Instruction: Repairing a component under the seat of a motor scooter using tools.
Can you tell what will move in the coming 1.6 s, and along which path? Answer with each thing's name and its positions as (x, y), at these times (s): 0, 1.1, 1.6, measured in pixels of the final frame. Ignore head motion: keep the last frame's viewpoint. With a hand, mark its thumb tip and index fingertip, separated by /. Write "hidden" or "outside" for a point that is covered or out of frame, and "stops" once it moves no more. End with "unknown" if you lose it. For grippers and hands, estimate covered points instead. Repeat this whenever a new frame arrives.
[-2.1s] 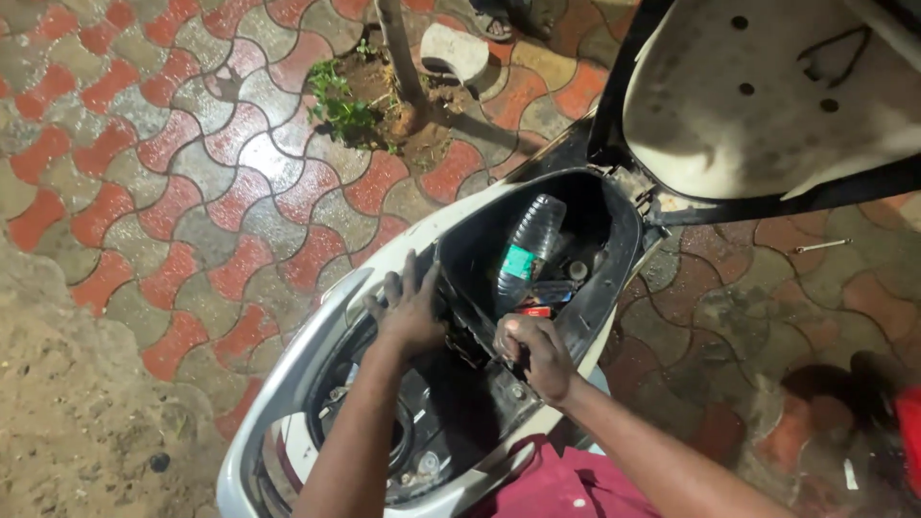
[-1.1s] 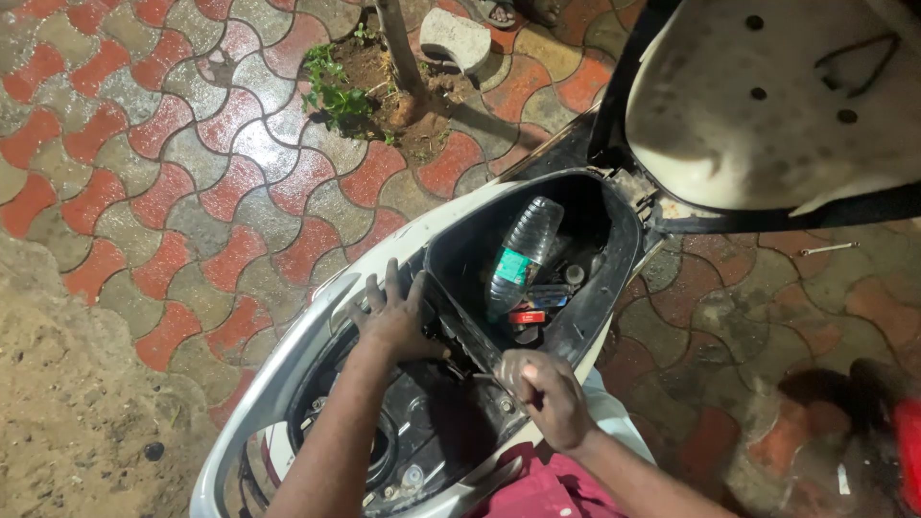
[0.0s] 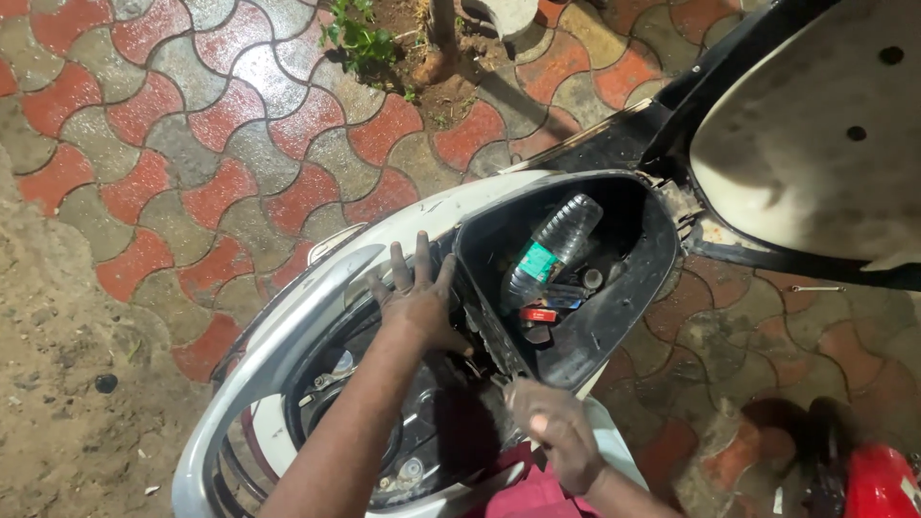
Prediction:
right hand: (544, 413)/(550, 431) (535, 455)/(540, 451) (534, 417)/(534, 418)

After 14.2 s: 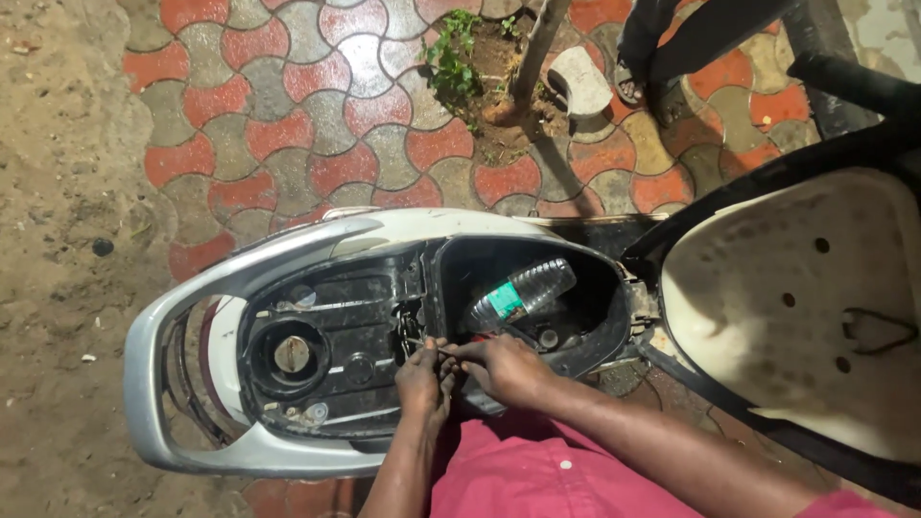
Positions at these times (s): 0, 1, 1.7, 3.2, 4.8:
long screwdriver with dark handle: (450, 355) (457, 354) (455, 349) (450, 352) outside
left hand: (428, 343)/(442, 344) (438, 348)/(447, 345) (438, 346)/(448, 344) (430, 346)/(441, 350) (329, 342)/(315, 317)
right hand: (463, 370)/(448, 350) (479, 371)/(461, 351) (487, 375)/(463, 350) (469, 375)/(448, 347) outside

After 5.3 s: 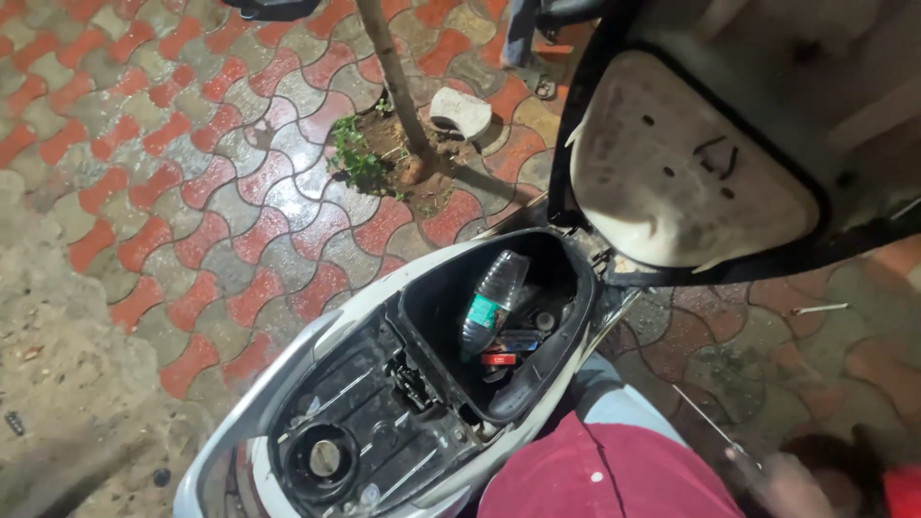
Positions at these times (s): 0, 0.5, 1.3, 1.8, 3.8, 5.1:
long screwdriver with dark handle: (731, 445) (766, 460) (546, 379) (466, 368) (495, 407) (492, 421)
right hand: (733, 454)/(733, 440) (769, 473)/(770, 455) (560, 391)/(553, 370) (483, 382)/(473, 365) (521, 435)/(499, 404) (533, 456)/(520, 427)

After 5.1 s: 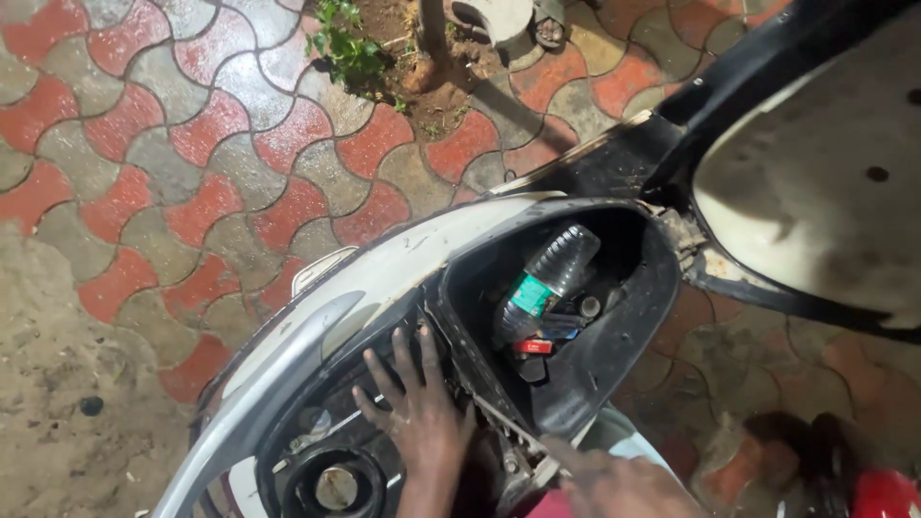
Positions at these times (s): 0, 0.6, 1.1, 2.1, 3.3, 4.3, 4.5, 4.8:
long screwdriver with dark handle: (532, 442) (668, 451) (699, 456) (677, 504) (538, 475) (515, 469) (509, 468) (494, 454)
left hand: (474, 415)/(421, 330) (469, 379)/(400, 341) (455, 401)/(376, 354) (459, 419)/(417, 319) (396, 388)/(360, 332) (394, 380)/(356, 327) (396, 381)/(357, 329) (396, 407)/(365, 346)
right hand: (586, 494)/(566, 453) (679, 481)/(665, 432) (716, 489)/(696, 442) outside/(672, 484) (569, 509)/(545, 464) (541, 495)/(524, 468) (544, 505)/(529, 482) (528, 480)/(526, 467)

